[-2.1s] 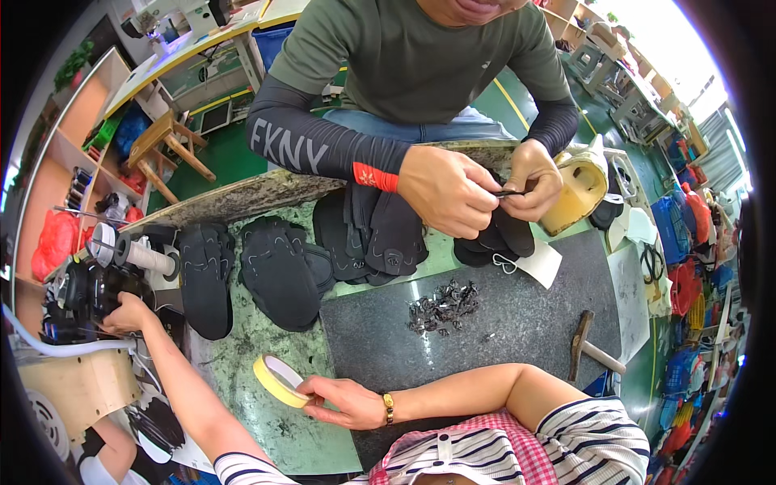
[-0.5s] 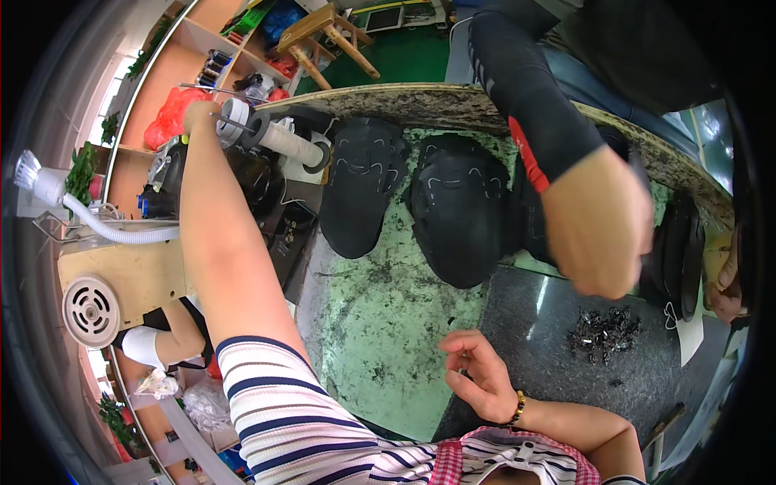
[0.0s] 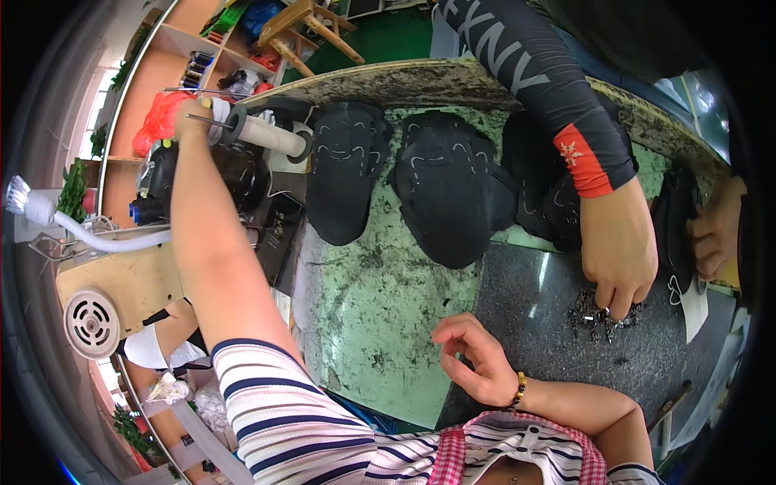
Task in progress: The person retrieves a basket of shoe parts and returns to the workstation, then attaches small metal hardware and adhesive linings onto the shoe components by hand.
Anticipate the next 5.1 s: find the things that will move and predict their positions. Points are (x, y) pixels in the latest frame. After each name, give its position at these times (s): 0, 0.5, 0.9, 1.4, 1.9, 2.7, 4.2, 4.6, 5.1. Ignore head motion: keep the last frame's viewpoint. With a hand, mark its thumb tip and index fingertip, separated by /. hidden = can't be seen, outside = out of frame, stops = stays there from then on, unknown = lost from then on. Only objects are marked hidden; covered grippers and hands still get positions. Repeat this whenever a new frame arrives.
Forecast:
yellow tape roll: (215, 119) (195, 165) (167, 376) (167, 376) hidden hidden hidden hidden hidden
wooden-handled hammer: (667, 418) (667, 418) (667, 418) (667, 402) (708, 389) (696, 415) stops
yellow glue dispenser: hidden hidden hidden hidden hidden hidden (715, 345) (724, 299) (729, 301)
pile of small metal hardware: (603, 315) (603, 315) (603, 315) (603, 315) (612, 308) (610, 280) (628, 310) (628, 310) hidden
left hand: (206, 99)/(197, 107) (149, 86)/(144, 78) (493, 345)/(504, 319) (591, 402)/(604, 396) (608, 308)/(606, 273) (619, 271)/(621, 254) (661, 407)/(681, 361) (511, 448)/(503, 444) (406, 463)/(398, 459)
right hand: (449, 359)/(440, 338) (426, 358)/(412, 340) (531, 417)/(528, 396) (660, 409)/(675, 396) (703, 399)/(711, 390) (703, 325)/(705, 314) unknown

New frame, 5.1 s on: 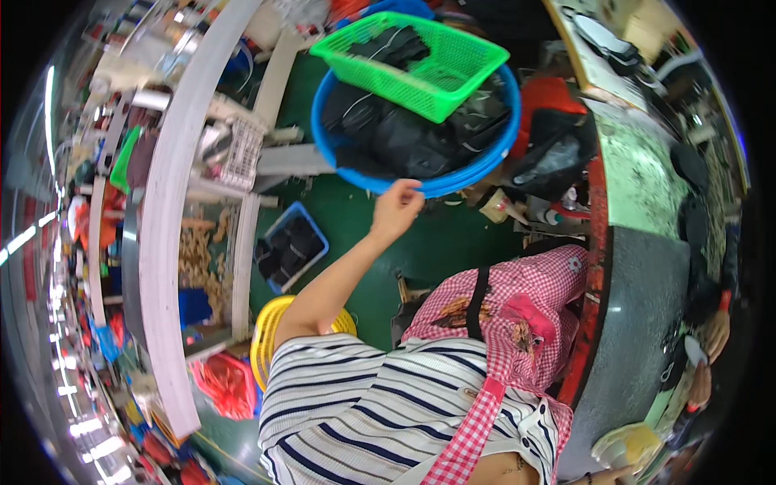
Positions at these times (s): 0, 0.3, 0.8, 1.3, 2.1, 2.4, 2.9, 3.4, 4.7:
wooden chair with gray seat: (406, 318) (408, 328) (394, 341) (408, 419) (461, 412) (470, 432) stops
blue plastic bin: (438, 438) (438, 438) (438, 438) (438, 438) (438, 438) (453, 416) (455, 418) (453, 427) hidden
white plastic basket: hidden hidden (368, 451) (368, 451) (368, 451) (368, 451) (368, 451) (374, 457) outside
bundle of long black shoe uppers: hidden hidden (369, 451) (369, 451) (369, 451) (369, 451) (369, 451) (378, 453) (434, 469)
left hand: (422, 199)/(420, 188) (450, 290)/(444, 288) (435, 333)/(436, 322) (420, 344)/(412, 343) (440, 393)/(440, 383) (433, 373)/(433, 361) (453, 366)/(459, 358) (454, 375)/(459, 370) (425, 380)/(455, 386)
right hand: (636, 454)/(641, 466) (623, 336)/(642, 319) (590, 287)/(593, 262) (526, 191)/(519, 179) (328, 194)/(330, 195) (310, 326)/(311, 324) (339, 411)/(332, 408) (345, 411)/(344, 407) (382, 452)/(387, 449)

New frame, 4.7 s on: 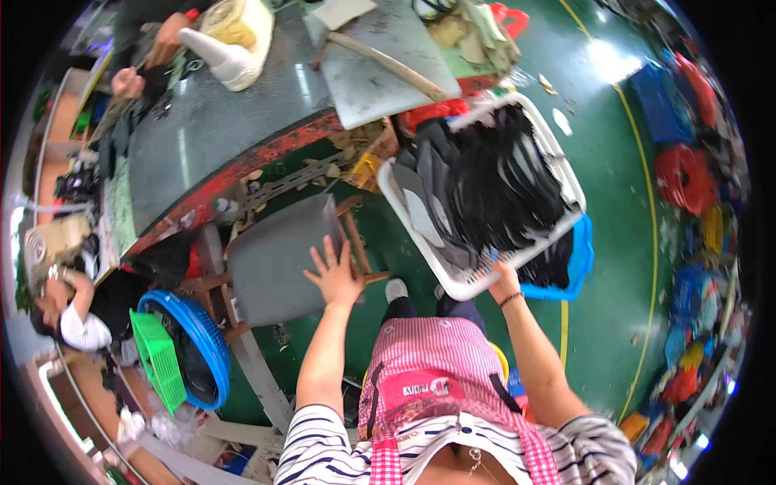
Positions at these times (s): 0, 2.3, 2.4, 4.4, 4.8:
white plastic basket: (483, 194) (451, 193) stops
bundle of long black shoe uppers: (479, 192) (429, 231) (453, 199) (394, 15) (393, 16)
left hand: (354, 274)/(343, 242) (399, 192)/(422, 224) (385, 175)/(421, 192) (191, 103)/(281, 10) (296, 12)/(328, 10)
right hand: (494, 263)/(495, 254) (468, 248)/(449, 249) (514, 241)/(504, 210) (425, 73)/(435, 56) outside

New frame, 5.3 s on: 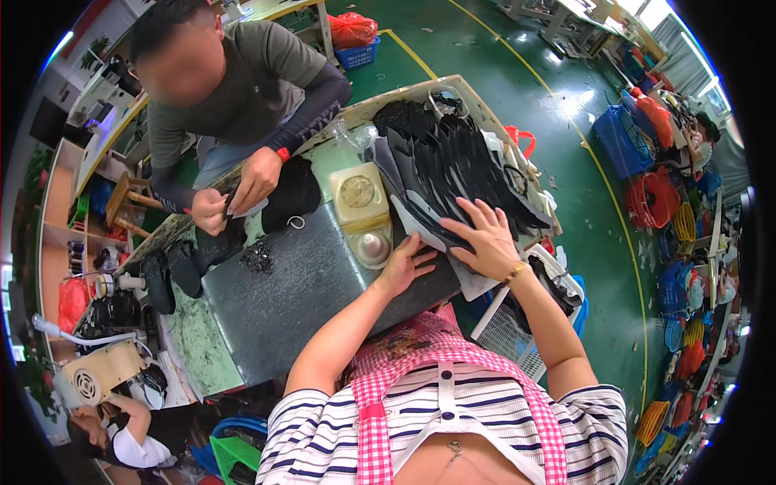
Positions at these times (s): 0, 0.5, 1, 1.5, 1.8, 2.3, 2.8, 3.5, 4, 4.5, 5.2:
left hand: (412, 232)/(424, 234) (330, 346)/(336, 327) (285, 348)/(272, 317) (299, 366)/(303, 337) (294, 356)/(291, 332) (302, 384)/(302, 384) (302, 396)/(302, 396) (251, 321)/(243, 310) (250, 322)/(242, 310) (277, 218)/(269, 212) (187, 261)/(187, 274)
right hand: (456, 248)/(447, 215) (457, 361)/(459, 357) (405, 383)/(410, 377) (424, 361)/(429, 357) (435, 343)/(440, 342) (418, 345)/(412, 352) (430, 356)/(430, 346) (258, 268)/(250, 253) (286, 268)/(278, 262) (292, 279)/(287, 274) (291, 279)/(280, 260)

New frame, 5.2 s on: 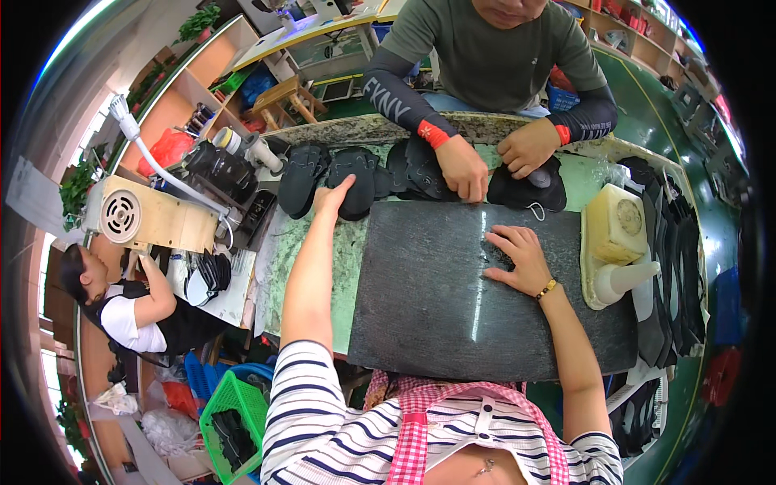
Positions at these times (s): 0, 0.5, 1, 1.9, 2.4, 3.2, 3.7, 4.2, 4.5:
stack of black shoe tongues: (355, 182) (328, 180) (356, 273) (346, 286) stops
black shoe tongue with pale lining: hidden hidden (350, 273) (387, 320) (432, 329) (432, 329) (439, 347) (441, 360) (442, 362)
small metal clip: hidden hidden hidden (458, 327) (453, 344) (438, 350) (440, 340) (445, 355) hidden
left hand: (350, 178)/(335, 193) (333, 179)/(321, 176) (351, 277)/(332, 257) (385, 309)/(377, 286) (443, 344)/(445, 343) (431, 348)/(442, 345) (438, 338)/(434, 321) (443, 365)/(441, 348) (442, 364)/(441, 349)
right hand: (489, 269)/(491, 240) (493, 254)/(495, 249) (500, 244)/(505, 242) (466, 329)/(461, 321) (459, 347)/(456, 341) (444, 354)/(444, 349) (446, 346)/(447, 334) (449, 357)/(453, 350) (447, 354)/(469, 335)

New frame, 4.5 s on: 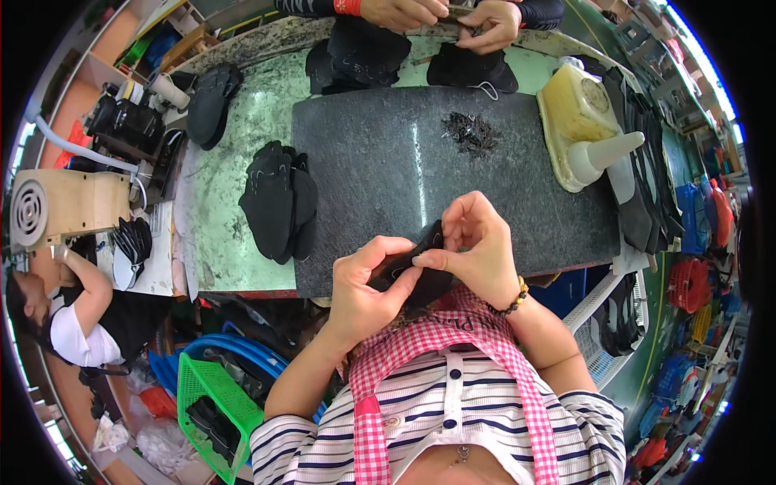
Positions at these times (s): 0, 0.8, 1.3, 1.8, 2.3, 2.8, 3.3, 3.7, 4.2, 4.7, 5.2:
black shoe tongue with pale lining: (418, 267) (426, 254) (432, 261) (442, 264) (392, 223) stops
black shoe tongue: (269, 202) (269, 202) (269, 202) (269, 202) (269, 202) (269, 202) (269, 202) (269, 202) (279, 210) (281, 200) (356, 194)
small metal clip: hidden hidden hidden hidden (470, 157) (428, 237) (434, 260) (425, 252) (420, 243) (410, 243) (394, 237)
left hand: (418, 270)/(412, 250) (420, 289)/(426, 294) (436, 304)/(441, 307) (453, 311)/(461, 304) (377, 209)/(369, 178) (422, 239)/(420, 229) (424, 253)/(437, 260) (416, 248)/(434, 242) (291, 188)/(264, 170) (284, 192)/(262, 174) (334, 179)/(338, 157)
right hand: (422, 255)/(443, 228) (445, 274)/(430, 285) (447, 275)/(442, 289) (468, 269)/(457, 282) (479, 165)/(477, 155) (438, 233)/(430, 228) (441, 261)/(443, 257) (429, 254)/(431, 248) (429, 231)/(428, 233) (417, 248)/(414, 237) (405, 240)/(406, 223)

